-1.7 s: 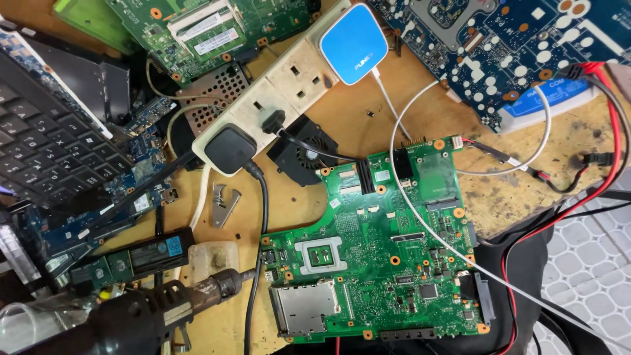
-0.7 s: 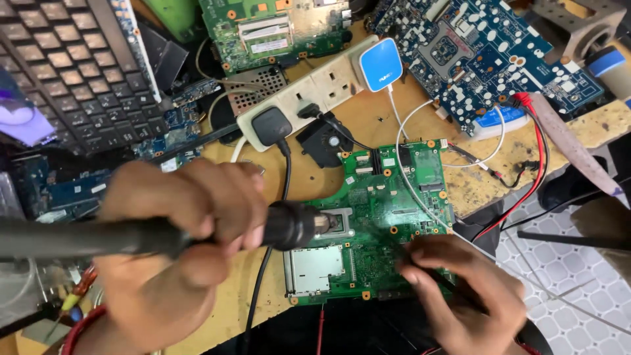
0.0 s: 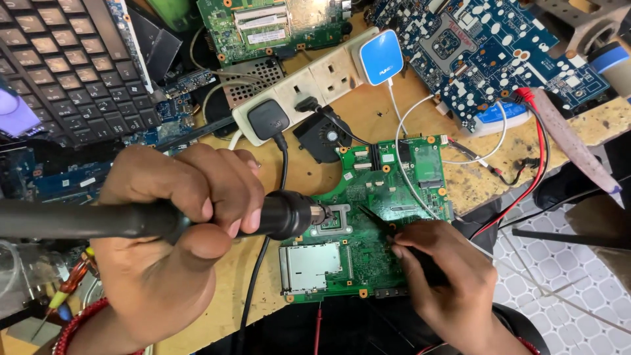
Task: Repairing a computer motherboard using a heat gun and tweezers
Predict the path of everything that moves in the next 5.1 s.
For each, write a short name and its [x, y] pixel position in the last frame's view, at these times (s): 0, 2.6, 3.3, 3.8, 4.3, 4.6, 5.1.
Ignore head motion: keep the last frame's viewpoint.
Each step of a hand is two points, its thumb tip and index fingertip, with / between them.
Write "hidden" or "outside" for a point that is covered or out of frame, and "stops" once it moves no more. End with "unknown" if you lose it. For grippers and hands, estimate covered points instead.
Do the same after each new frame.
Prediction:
black hot air gun: [237, 218] hidden hidden [106, 272] [218, 212] [214, 209] [208, 208]
black tweezers: [394, 233] hidden hidden hidden [421, 242] [382, 243] [372, 244]
right hand: [396, 249]/[397, 244] [524, 253]/[506, 196] [595, 309]/[603, 257] [411, 333]/[392, 308] [387, 239]/[387, 232] [373, 245]/[382, 248] [369, 251]/[378, 252]

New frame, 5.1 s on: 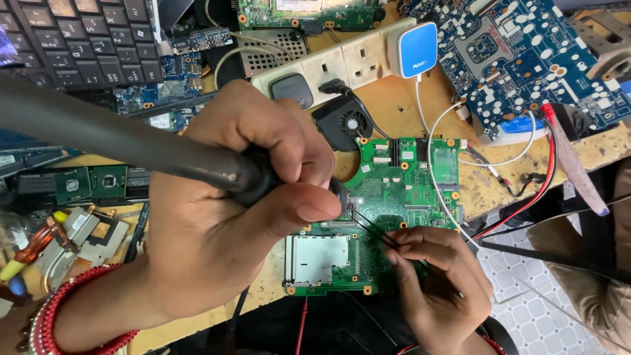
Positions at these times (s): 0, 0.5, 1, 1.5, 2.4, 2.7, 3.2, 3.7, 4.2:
black hot air gun: [286, 183] [285, 183] [283, 184] [278, 183] [273, 186] [273, 190] [277, 188] stops
black tweezers: [394, 245] [402, 232] [403, 238] [414, 240] [444, 253] [395, 255] [388, 256] stops
left hand: [329, 200]/[282, 176] [325, 198]/[279, 175] [326, 203]/[279, 178] [320, 198]/[273, 173] [314, 189]/[270, 170] [322, 197]/[279, 177] [326, 194]/[281, 176] [329, 195]/[283, 178] [326, 189]/[281, 173]
right hand: [390, 251]/[401, 254] [394, 237]/[407, 241] [393, 241]/[405, 246] [403, 238]/[405, 242] [425, 247]/[417, 248] [396, 265]/[395, 264] [388, 265]/[386, 264] stops

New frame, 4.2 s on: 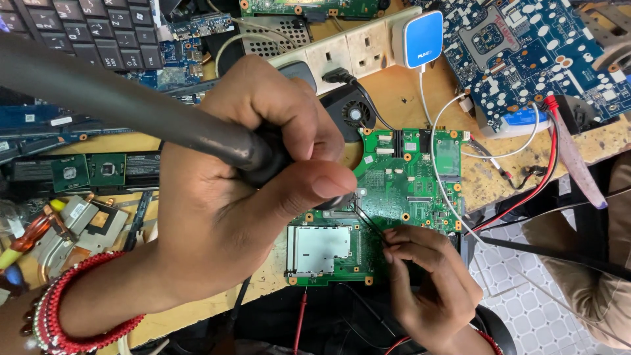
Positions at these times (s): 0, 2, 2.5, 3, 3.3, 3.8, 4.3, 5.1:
black hot air gun: [294, 169] [291, 180] [306, 179] [338, 173] [335, 182] [315, 173] [317, 175] [313, 171]
black tweezers: [390, 245] hidden hidden [392, 324] [396, 299] [404, 253] [404, 249] [400, 248]
left hand: [343, 170]/[294, 155] [346, 166]/[303, 161] [346, 166]/[304, 152] [376, 165]/[323, 151] [362, 179]/[308, 156] [341, 169]/[294, 153] [347, 171]/[298, 157] [346, 163]/[298, 150]

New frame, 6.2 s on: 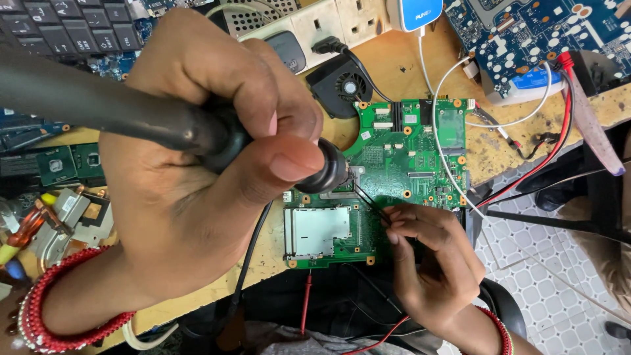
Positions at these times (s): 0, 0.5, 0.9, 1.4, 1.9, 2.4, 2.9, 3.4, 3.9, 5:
left hand: [264, 149]/[224, 137] [246, 144]/[208, 137] [234, 145]/[202, 140] [223, 152]/[190, 149] [207, 154]/[179, 153] [199, 147]/[173, 152] [190, 147]/[165, 152] [180, 145]/[160, 152] [172, 147]/[151, 156] [156, 141]/[137, 157]

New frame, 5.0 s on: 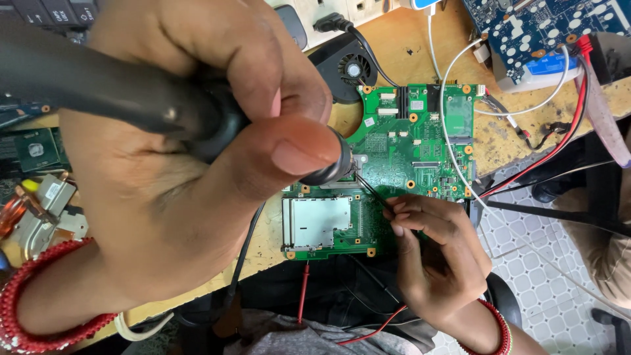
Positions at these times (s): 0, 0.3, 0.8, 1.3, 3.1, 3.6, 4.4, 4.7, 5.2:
black hot air gun: [266, 138] [271, 137] [85, 96] hidden hidden hidden [386, 298] [383, 282] [368, 257]
black tweezers: [397, 216] [402, 216] hidden hidden hidden hidden hidden [537, 302] [486, 248]
blue laptop motherboard: [550, 22] [550, 22] [550, 22] [550, 22] [403, 301] [351, 253] [357, 245] stops
left hand: [137, 128]/[116, 145] [144, 121]/[123, 139] outside unknown
right hand: [401, 222]/[400, 221] [409, 223]/[406, 222] [517, 294]/[515, 290] outside outside [405, 279]/[404, 278] [456, 332]/[469, 348] [550, 309]/[535, 293] [475, 256]/[484, 249]

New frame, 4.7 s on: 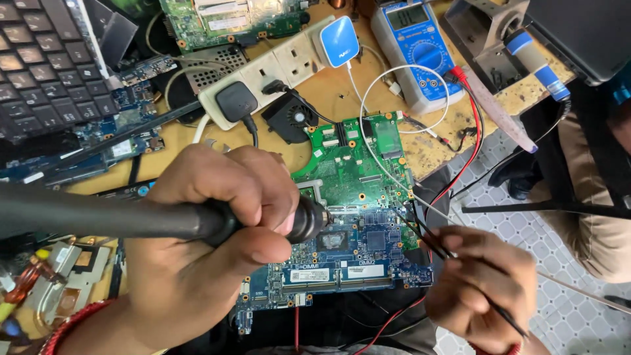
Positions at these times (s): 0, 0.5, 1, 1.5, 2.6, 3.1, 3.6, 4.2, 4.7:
black hot air gun: [258, 222] [249, 212] [257, 208] [257, 208] [250, 208] [244, 219] [231, 221] [228, 219] [224, 218]
black tweezers: [456, 266] [413, 234] [414, 240] [403, 238] [395, 237] [403, 245] stops
left hand: [277, 246]/[245, 223] [264, 233]/[235, 213] [278, 226]/[246, 211] [276, 220]/[245, 206] [268, 205]/[244, 200] [270, 206]/[241, 204] [263, 209]/[241, 205] [262, 206]/[245, 205] [256, 205]/[239, 204]
right hand: [462, 268]/[455, 260] [406, 241]/[413, 235] [407, 249]/[411, 242] [396, 248]/[404, 241] [395, 250]/[395, 244] [400, 251]/[403, 249] [397, 250]/[400, 249] stops

